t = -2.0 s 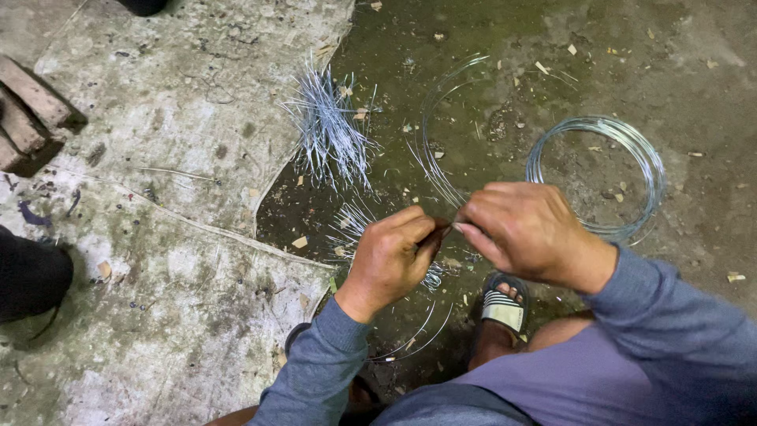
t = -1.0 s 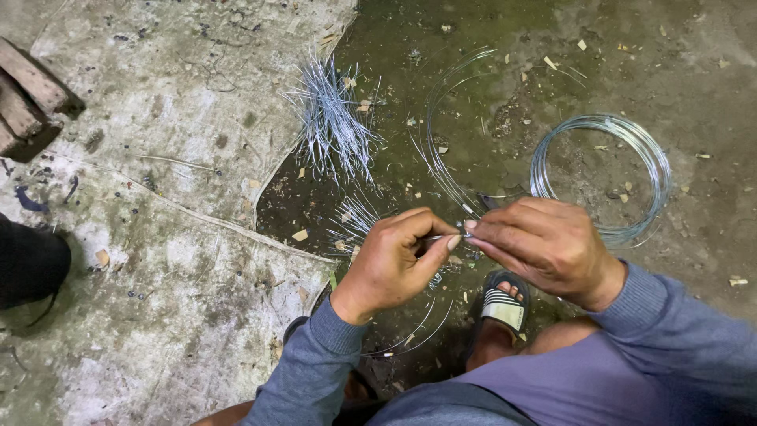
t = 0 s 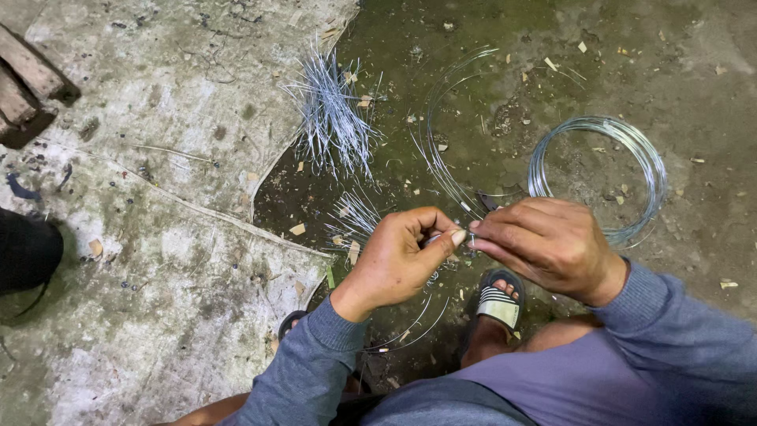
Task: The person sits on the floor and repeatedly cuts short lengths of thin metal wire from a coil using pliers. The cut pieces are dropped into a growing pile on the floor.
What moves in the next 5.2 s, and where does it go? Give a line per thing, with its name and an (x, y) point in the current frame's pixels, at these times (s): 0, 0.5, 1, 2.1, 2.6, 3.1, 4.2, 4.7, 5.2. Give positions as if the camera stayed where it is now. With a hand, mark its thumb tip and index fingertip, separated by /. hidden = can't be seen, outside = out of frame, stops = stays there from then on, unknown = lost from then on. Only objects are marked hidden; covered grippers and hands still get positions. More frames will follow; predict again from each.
twisted bundle of wire strands: (468, 237) (474, 245) (481, 251) (376, 188) (409, 157) (433, 139) (469, 93) (473, 90) (475, 95)
blue and white handled pliers: hidden hidden hidden hidden hidden hidden (727, 178) (506, 229) (493, 230)
left hand: (459, 237)/(458, 244) (469, 248)/(463, 247) (469, 258)/(465, 252) (457, 225)/(449, 209) (467, 234)/(459, 194) (444, 222)/(445, 211) (440, 201)/(439, 181) (436, 222)/(436, 197) (426, 225)/(436, 200)
right hand: (477, 247)/(478, 228) (489, 250)/(481, 245) (489, 246)/(483, 261) (500, 226)/(507, 223) (452, 223)/(450, 217) (703, 292)/(719, 289) (697, 224)/(708, 215) (514, 252)/(506, 236) (505, 254)/(496, 231)

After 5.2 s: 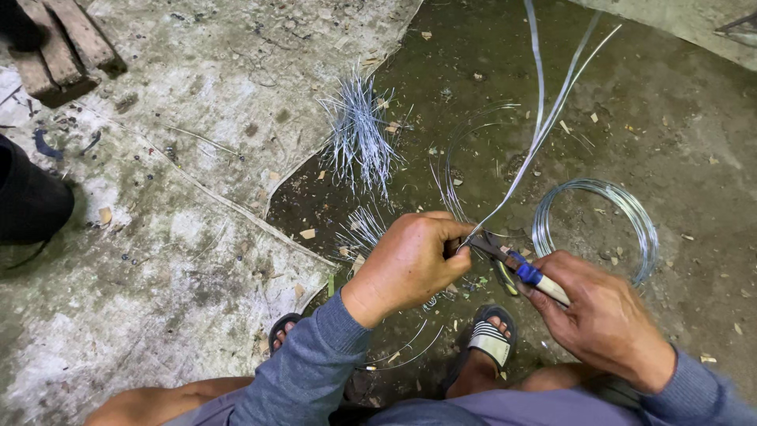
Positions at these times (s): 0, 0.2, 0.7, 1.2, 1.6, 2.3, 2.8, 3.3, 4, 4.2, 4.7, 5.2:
twisted bundle of wire strands: (532, 148) (564, 154) (586, 175) (580, 184) (580, 183) (581, 186) (585, 179) (588, 178) (604, 175) (613, 172) (608, 153) (575, 150)
blue and white handled pliers: (522, 270) (523, 268) (531, 272) (533, 281) (527, 281) (532, 290) (532, 290) (530, 289) (538, 294) (542, 295) (540, 281) (531, 277)
left hand: (467, 252)/(478, 232) (470, 244)/(473, 223) (473, 243)/(471, 237) (483, 243)/(483, 260) (485, 240)/(485, 260) (483, 244)/(494, 263) (480, 243)/(493, 261) (483, 244)/(495, 262) (486, 255)/(498, 270) (492, 256)/(505, 272) (501, 255)/(499, 243) (486, 249)/(490, 245)
right hand: (530, 293)/(524, 271) (530, 290)/(529, 275) (532, 296)/(536, 280) (533, 302)/(536, 282) (517, 303)/(511, 290) (519, 308)/(522, 286) (522, 308)/(525, 287) (515, 309)/(519, 294) (522, 308)/(531, 296) (524, 307)/(535, 297) (527, 300)/(531, 282) (522, 297)/(525, 279)

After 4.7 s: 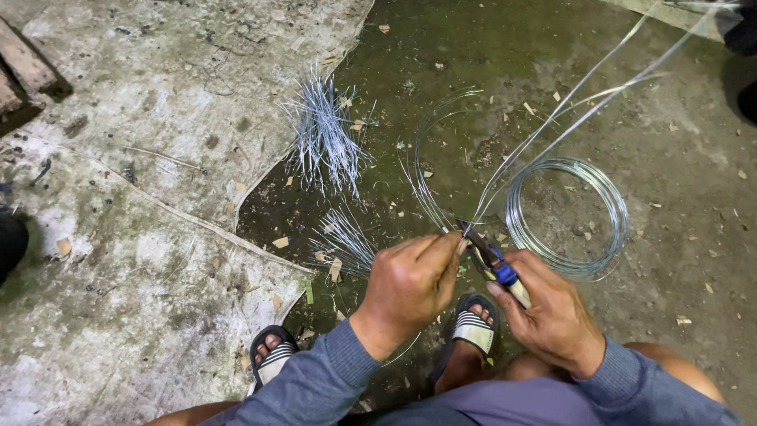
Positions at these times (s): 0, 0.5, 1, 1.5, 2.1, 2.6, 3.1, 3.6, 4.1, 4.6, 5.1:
twisted bundle of wire strands: (550, 136) (522, 134) (376, 166) (358, 249) hidden hidden hidden hidden hidden hidden hidden
blue and white handled pliers: (502, 270) (494, 266) (473, 282) (472, 282) (469, 303) (473, 324) stops
bundle of wire strands with hooked end: hidden hidden hidden (388, 329) (388, 329) (398, 333) (408, 318) (435, 294) (466, 287) (471, 287) (467, 272)
left hand: (460, 249)/(457, 237) (448, 242)/(452, 238) (367, 225)/(372, 219) (338, 220)/(328, 216) (381, 356)/(377, 353) (374, 362)/(373, 364) (391, 352)/(389, 350) (424, 318)/(423, 313) (451, 306)/(449, 298) (451, 300)/(448, 294) (452, 276)/(446, 270)
right hand: (494, 288)/(495, 270) (489, 285)/(491, 267) (478, 303)/(481, 284) (482, 299)/(488, 288) (470, 321)/(474, 307) (418, 342)/(427, 346) (438, 306)/(439, 304) (477, 269)/(477, 270) (505, 245)/(502, 250) (511, 239)/(507, 242) (499, 237)/(501, 232)

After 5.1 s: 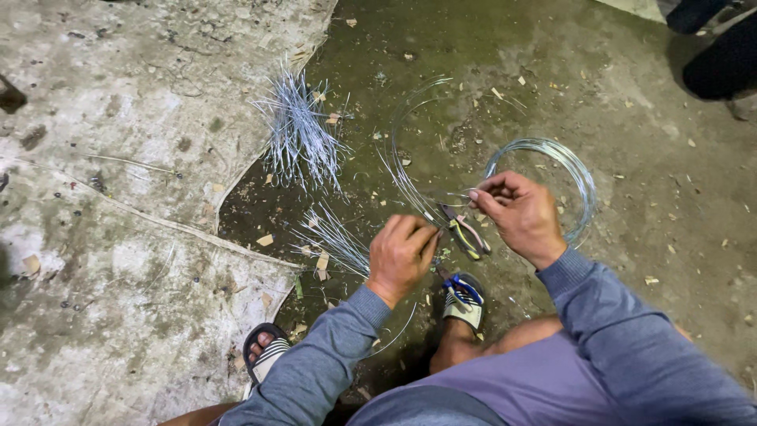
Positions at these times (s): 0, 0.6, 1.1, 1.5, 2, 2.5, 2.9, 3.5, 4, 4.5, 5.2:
bundle of wire strands with hooked end: (453, 215) (465, 206) (461, 201) (457, 204) (453, 204) (458, 208) (460, 209) (470, 181) (479, 175) (464, 184) (464, 187)
left hand: (438, 236)/(432, 230) (440, 236)/(439, 216) (440, 239)/(461, 239) (443, 238)/(464, 238) (441, 238)/(463, 238) (442, 241)/(461, 242) (443, 245)/(462, 246) (434, 235)/(450, 235) stops
right hand: (479, 196)/(480, 192) (490, 187)/(504, 157) (510, 149)/(514, 132) (515, 139)/(518, 123) (521, 134)/(524, 117) (529, 136)/(526, 122) (530, 136)/(525, 126) (520, 134)/(525, 104) (526, 134)/(527, 109) (533, 138)/(529, 119) (532, 132)/(528, 121)

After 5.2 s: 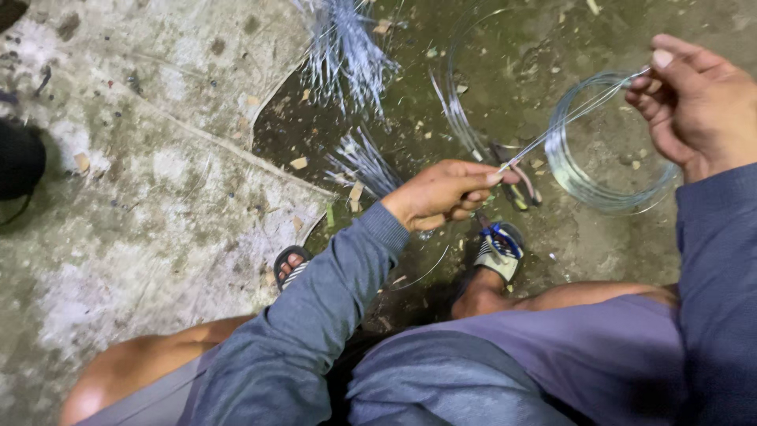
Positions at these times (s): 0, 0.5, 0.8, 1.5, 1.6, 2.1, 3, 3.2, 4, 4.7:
bundle of wire strands with hooked end: (561, 125) (572, 106) (569, 105) (542, 141) (545, 142) (542, 139) (551, 147) (551, 150) (540, 154) (526, 173)
left hand: (492, 178)/(514, 181) (480, 159)/(490, 148) (472, 152)/(487, 143) (522, 159)/(525, 163) (523, 162)/(523, 164) (525, 158)/(524, 142) (530, 162)/(536, 144) (531, 164)/(538, 147) (519, 163)/(523, 157) (516, 183)/(519, 176)
right hand: (659, 57)/(656, 41) (677, 59)/(667, 37) (659, 70)/(641, 64) (541, 145)/(526, 145) (542, 147)/(528, 147) (537, 146)/(523, 145) (577, 150)/(567, 141) (581, 149)/(569, 145) (566, 162)/(567, 153) (550, 171)/(547, 160)

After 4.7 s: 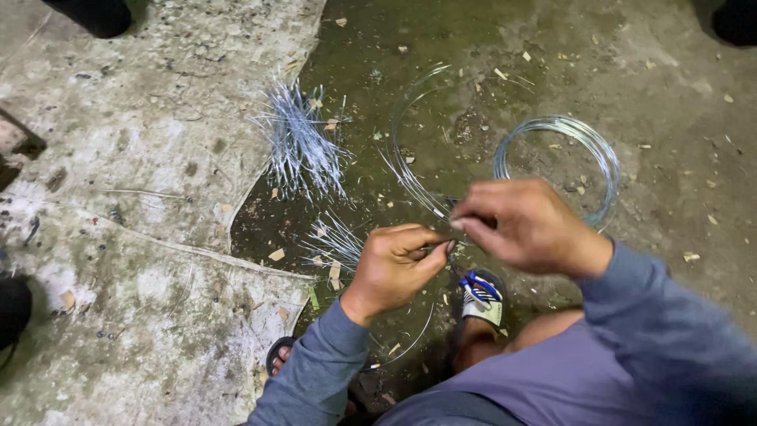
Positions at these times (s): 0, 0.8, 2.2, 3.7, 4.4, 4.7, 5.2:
bundle of wire strands with hooked end: (450, 237) (450, 249) (441, 239) (456, 259) (451, 253) (459, 261) (454, 250)
left hand: (445, 247)/(446, 240) (442, 256)/(445, 251) (435, 245)/(437, 238) (448, 263)/(445, 256) (444, 263)/(439, 256) (449, 267)/(446, 259) (448, 255)/(444, 253)
right hand: (466, 232)/(462, 223) (467, 237)/(461, 234) (454, 242)/(448, 249) (461, 246)/(459, 266) (463, 265)/(463, 250) (465, 269)/(458, 273) (465, 259)/(469, 247)

